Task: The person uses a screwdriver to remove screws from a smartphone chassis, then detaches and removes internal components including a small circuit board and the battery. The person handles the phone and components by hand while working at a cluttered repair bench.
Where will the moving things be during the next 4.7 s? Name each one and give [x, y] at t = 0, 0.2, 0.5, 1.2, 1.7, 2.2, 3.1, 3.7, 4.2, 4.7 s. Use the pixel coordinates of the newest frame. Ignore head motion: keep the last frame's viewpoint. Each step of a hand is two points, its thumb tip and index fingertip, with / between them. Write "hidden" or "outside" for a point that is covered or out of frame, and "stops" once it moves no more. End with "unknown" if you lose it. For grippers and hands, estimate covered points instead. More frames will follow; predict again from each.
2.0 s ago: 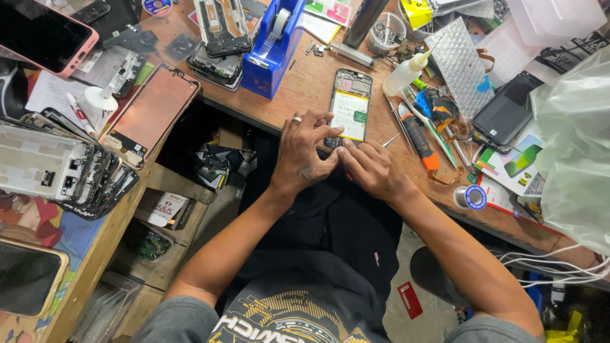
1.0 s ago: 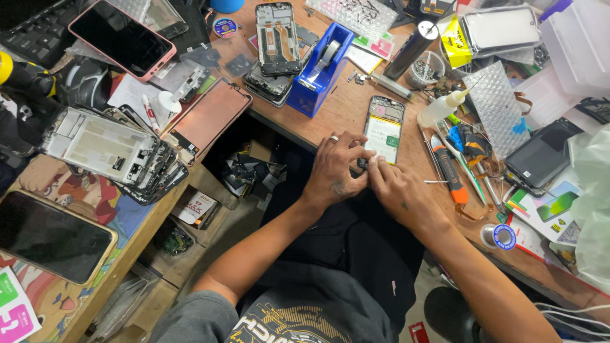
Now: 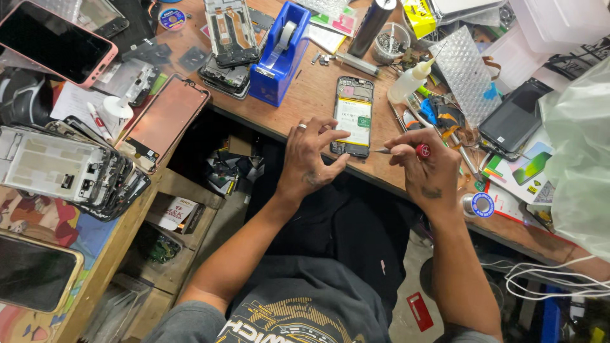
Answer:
red-capped precision screwdriver: [404, 151] [400, 143] [390, 131] [352, 112] [346, 100] [339, 100] [403, 134] [395, 131] [394, 128] [400, 116]
right hand: [396, 138]/[400, 140] [386, 142]/[404, 129] [373, 134]/[398, 106] [342, 124]/[355, 77] [339, 122]/[345, 60] [338, 121]/[336, 58] [385, 142]/[427, 107] [379, 135]/[418, 109] [380, 128]/[419, 98] [375, 131]/[423, 89]

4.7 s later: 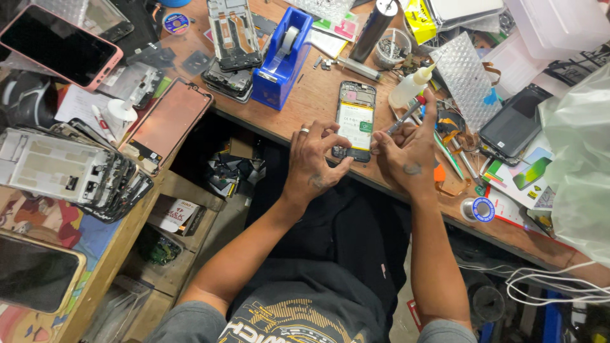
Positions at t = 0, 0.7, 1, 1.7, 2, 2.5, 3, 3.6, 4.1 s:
red-capped precision screwdriver: [402, 119] [404, 122] [379, 140] [358, 181] [357, 184] [400, 135] [378, 143] stops
right hand: [377, 134]/[426, 92] [385, 132]/[414, 104] [377, 149]/[381, 136] [356, 162]/[352, 144] [354, 163]/[354, 150] [388, 145]/[390, 135] [363, 152]/[399, 118] [358, 151]/[387, 121] [368, 149]/[381, 123]

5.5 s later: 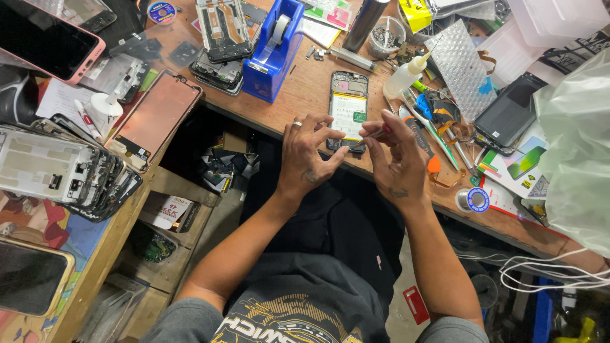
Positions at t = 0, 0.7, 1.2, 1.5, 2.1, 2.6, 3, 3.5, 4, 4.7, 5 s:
red-capped precision screwdriver: [376, 133] [381, 131] [377, 132] [379, 133] [375, 143] [374, 143] [372, 140] [373, 141] [361, 139] [379, 152] [366, 140]
right hand: [366, 142]/[384, 112] [368, 137]/[390, 109] [368, 142]/[387, 111] [367, 139]/[386, 111] [370, 147]/[373, 135] [354, 156]/[375, 147] [359, 155]/[373, 147] [358, 154]/[372, 140] [343, 143]/[367, 130] [338, 145]/[359, 141] [349, 143]/[364, 139]

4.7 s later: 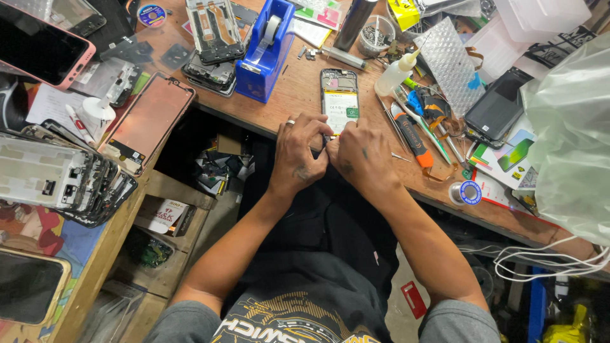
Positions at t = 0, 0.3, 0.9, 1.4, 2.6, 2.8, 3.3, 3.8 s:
red-capped precision screwdriver: [372, 148] [359, 136] [372, 139] [388, 130] [383, 116] stops
left hand: [328, 148]/[328, 133] [331, 147]/[329, 141] [347, 150]/[334, 138] [343, 147]/[334, 140] [330, 146]/[323, 125] [326, 148]/[321, 126] [324, 148]/[324, 127] [316, 138]/[312, 125]
right hand: [332, 142]/[352, 138] [343, 140]/[357, 136] [365, 147]/[363, 129] [379, 128]/[378, 130] [353, 131]/[357, 116] [336, 133]/[338, 120] [238, 173]/[236, 162] [44, 339]/[12, 254]

